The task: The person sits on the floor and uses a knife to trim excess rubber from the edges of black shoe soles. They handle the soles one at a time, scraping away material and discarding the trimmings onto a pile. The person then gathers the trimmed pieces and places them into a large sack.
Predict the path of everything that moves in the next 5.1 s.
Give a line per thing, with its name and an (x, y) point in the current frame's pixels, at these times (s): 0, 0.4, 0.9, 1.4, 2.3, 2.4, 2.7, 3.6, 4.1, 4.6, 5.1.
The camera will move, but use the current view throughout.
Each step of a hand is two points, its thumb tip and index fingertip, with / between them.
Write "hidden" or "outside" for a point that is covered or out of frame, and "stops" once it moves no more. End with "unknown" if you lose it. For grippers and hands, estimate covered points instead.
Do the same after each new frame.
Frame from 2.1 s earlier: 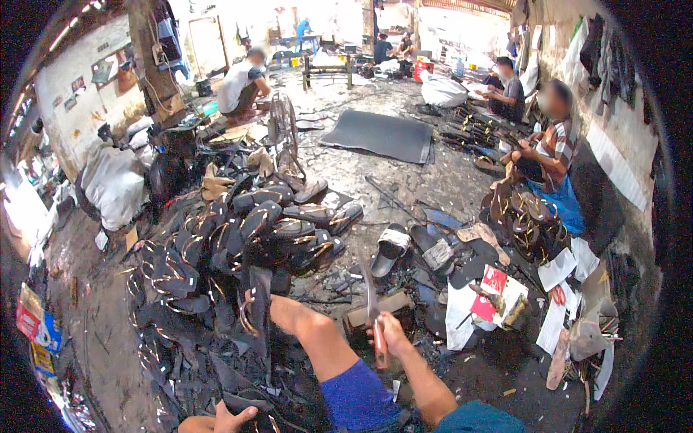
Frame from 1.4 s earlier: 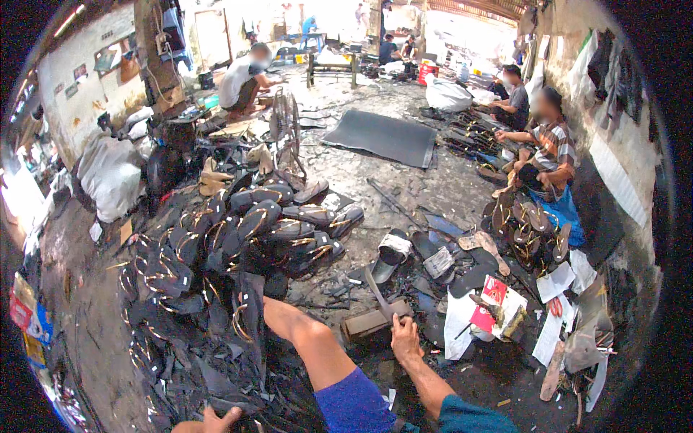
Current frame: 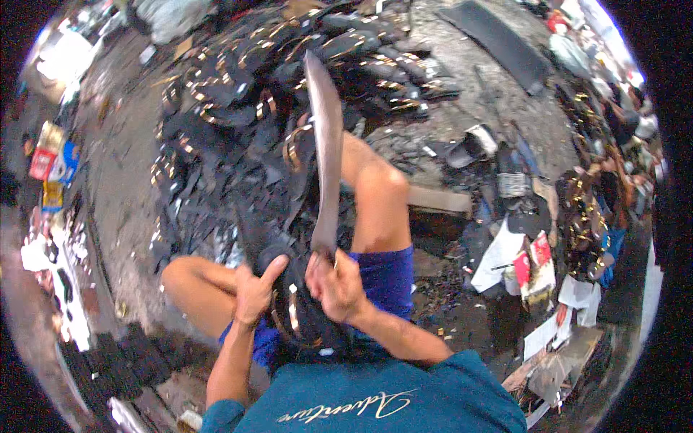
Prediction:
long knife with orange handle: (327, 184) (284, 172) (304, 179) (338, 155) (258, 323) (257, 323) (222, 279) (297, 245) (297, 284) (293, 312) (263, 299)
black sandal with gold straps: (295, 298) (293, 286) (325, 285) (226, 259) (254, 340) (255, 341) (219, 322) (231, 270) (222, 261) (225, 281) (229, 287)
left hand: (281, 258)/(279, 252) (273, 263)/(264, 241) (305, 270)/(306, 249) (215, 229)/(211, 208) (249, 346)/(258, 325) (252, 349)/(261, 328) (222, 311)/(214, 281) (247, 277)/(256, 265) (233, 269)/(241, 257) (232, 289)/(246, 278) (236, 298)/(248, 286)
right hand: (314, 259)/(312, 272) (301, 254)/(310, 228) (332, 248)/(343, 231) (369, 238)/(377, 205) (314, 331)/(307, 312) (309, 329)/(301, 311) (282, 302)/(273, 259) (314, 263)/(314, 249) (346, 314)/(344, 296) (344, 334)/(341, 315) (300, 316)/(299, 302)

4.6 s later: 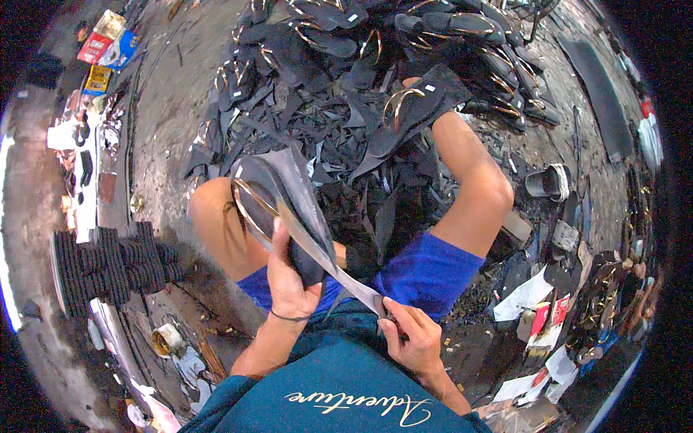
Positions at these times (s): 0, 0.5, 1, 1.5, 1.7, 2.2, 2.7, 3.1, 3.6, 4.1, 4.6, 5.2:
long knife with orange handle: (338, 276) (310, 249) (270, 177) (304, 198) (296, 251) (283, 263) (304, 266) (299, 295) (274, 204) (325, 208) (370, 277) (312, 277)
black sandal with gold straps: (276, 216) (277, 225) (270, 228) (290, 269) (262, 278) (267, 294) (245, 284) (271, 311) (272, 247) (275, 193) (285, 229) (274, 262)
left hand: (279, 227)/(299, 219) (281, 239)/(298, 229) (277, 248)/(294, 253) (266, 228)/(263, 204) (219, 208)/(224, 194) (232, 237)/(235, 217) (248, 271)/(253, 237) (289, 317)/(296, 290) (272, 329)/(268, 292) (255, 206)/(281, 186) (277, 221)/(296, 209) (269, 266)/(286, 255)
right hand: (381, 318)/(387, 299) (345, 283)/(348, 267) (306, 218)/(310, 195) (327, 248)/(336, 219) (359, 300)/(359, 277) (339, 301)/(341, 278) (376, 302)/(374, 280) (377, 318)/(370, 297) (338, 271)/(340, 241) (375, 260)/(385, 239) (409, 323)/(413, 305) (354, 314)/(354, 297)

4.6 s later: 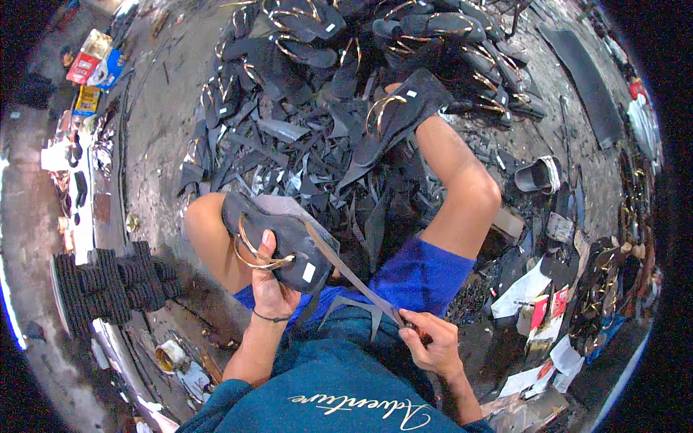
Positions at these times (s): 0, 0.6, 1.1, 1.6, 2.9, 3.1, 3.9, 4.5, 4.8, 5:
long knife with orange handle: (361, 286) (304, 289) (274, 261) (254, 200) (401, 145) (497, 170) (526, 90) (474, 164) (389, 280) (320, 294)
black sandal with gold straps: (275, 244) (267, 277) (269, 277) (275, 279) (216, 181) (291, 15) stops
black sandal with gold straps: (394, 119) (394, 119) (394, 119) (394, 119) (394, 119) (394, 119) (370, 164) (257, 170) (257, 201) (260, 213)
left hand: (266, 236)/(284, 223) (262, 280)/(279, 268) (257, 277)/(281, 278) (278, 289)/(284, 277) (140, 157)/(189, 139) (362, 127)/(346, 105) (379, 196)/(372, 184) (259, 173)/(279, 181) (250, 206)/(274, 214) (251, 223)/(276, 234)
right hand: (403, 328)/(405, 310) (346, 322)/(346, 305) (315, 289)/(316, 272) (274, 222)/(280, 214) (403, 209)/(402, 187) (461, 223)/(464, 208) (458, 121)/(441, 116) (467, 212)/(461, 198) (389, 297)/(391, 273) (372, 325)/(369, 305)

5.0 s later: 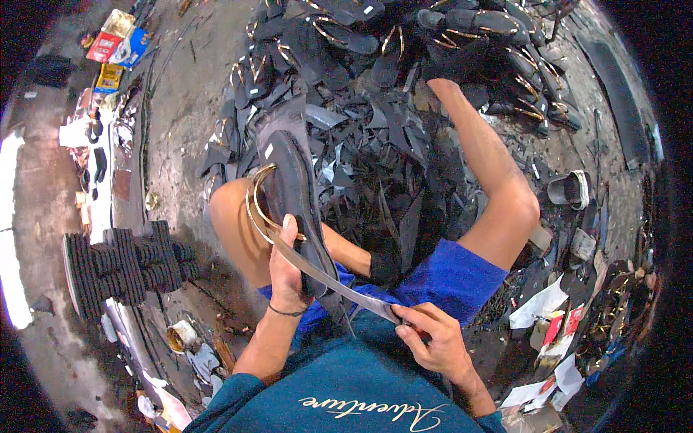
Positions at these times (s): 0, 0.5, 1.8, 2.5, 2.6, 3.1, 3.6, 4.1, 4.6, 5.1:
long knife with orange handle: (349, 293) (337, 280) (380, 116) (329, 257) (322, 289) (283, 240) (397, 18) (499, 128) (509, 180) (419, 226)
black sandal with gold straps: (292, 206) (293, 216) (350, 212) (263, 247) (262, 274) (271, 285) (279, 192) (359, 184) (355, 92) (347, 153)
left hand: (281, 215)/(308, 228) (279, 232)/(302, 238) (338, 235)/(339, 219) (220, 186)/(225, 188) (229, 210)/(230, 220) (243, 234)/(244, 214) (315, 171)/(319, 90) (337, 209)/(366, 206) (342, 91)/(360, 85) (339, 154)/(356, 149)
right hand: (399, 330)/(398, 309) (384, 322)/(383, 300) (360, 179)/(362, 189) (384, 304)/(385, 281) (372, 326)/(372, 306) (347, 287)/(350, 264) (369, 123)/(360, 131) (432, 176)/(427, 183) (504, 246)/(509, 226) (433, 288)/(446, 270)

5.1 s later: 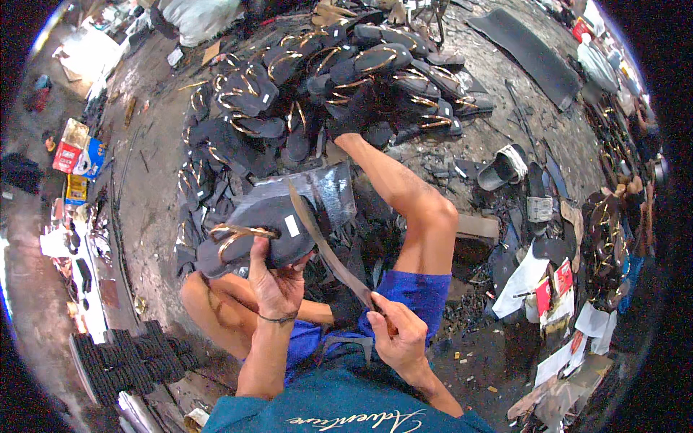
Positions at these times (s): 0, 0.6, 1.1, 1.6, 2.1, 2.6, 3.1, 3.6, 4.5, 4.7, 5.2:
long knife with orange handle: (339, 268) (281, 223) (323, 273) (330, 326) (297, 323) (245, 281) (269, 291) (286, 339) (302, 303) (269, 252) (302, 324)
black sandal with gold straps: (260, 233) (255, 275) (260, 285) (271, 303) (262, 319) (262, 323) (270, 330) (256, 363) (242, 315) (239, 285) (242, 303)
left hand: (255, 235)/(267, 227) (252, 280)/(267, 266) (249, 278)/(269, 266) (270, 303)/(279, 295) (263, 323)/(276, 311) (260, 329)/(276, 323) (244, 305)/(250, 289) (230, 332)/(238, 322) (246, 326)/(263, 302) (231, 291)/(247, 266) (252, 311)/(263, 300)
right hand: (371, 314)/(377, 296) (328, 277)/(329, 258) (364, 319)/(367, 302) (369, 356)/(371, 340) (335, 350)/(335, 336) (295, 310)/(283, 289) (281, 312)/(285, 289) (340, 350)/(334, 330) (302, 314)/(304, 279) (321, 307)/(326, 273) (352, 351)/(355, 332)

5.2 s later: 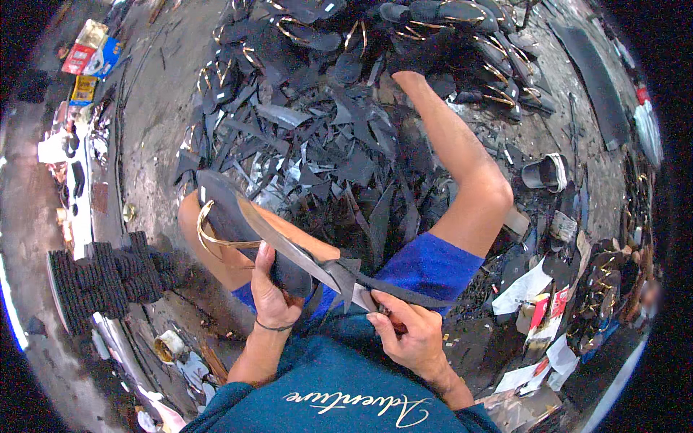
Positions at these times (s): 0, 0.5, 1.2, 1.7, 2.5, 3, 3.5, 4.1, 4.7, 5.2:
long knife with orange handle: (319, 273) (314, 172) (460, 197) (345, 107) outside (339, 1) hidden (473, 197) (513, 220) (442, 207)
black sandal with gold straps: (251, 233) (280, 213) hidden hidden hidden hidden hidden hidden hidden hidden
long rubber strip with attached sandals: (206, 97) (206, 97) (217, 115) hidden (102, 82) (135, 51) outside (460, 95) (459, 100) (451, 124)
left hand: (261, 245)/(276, 234) (303, 251)/(308, 237) (182, 209)/(186, 209) unknown
right hand: (370, 317)/(379, 295) (330, 253)/(337, 251) (443, 222)/(436, 212) (312, 143)/(313, 151) outside (374, 135)/(390, 129) unknown

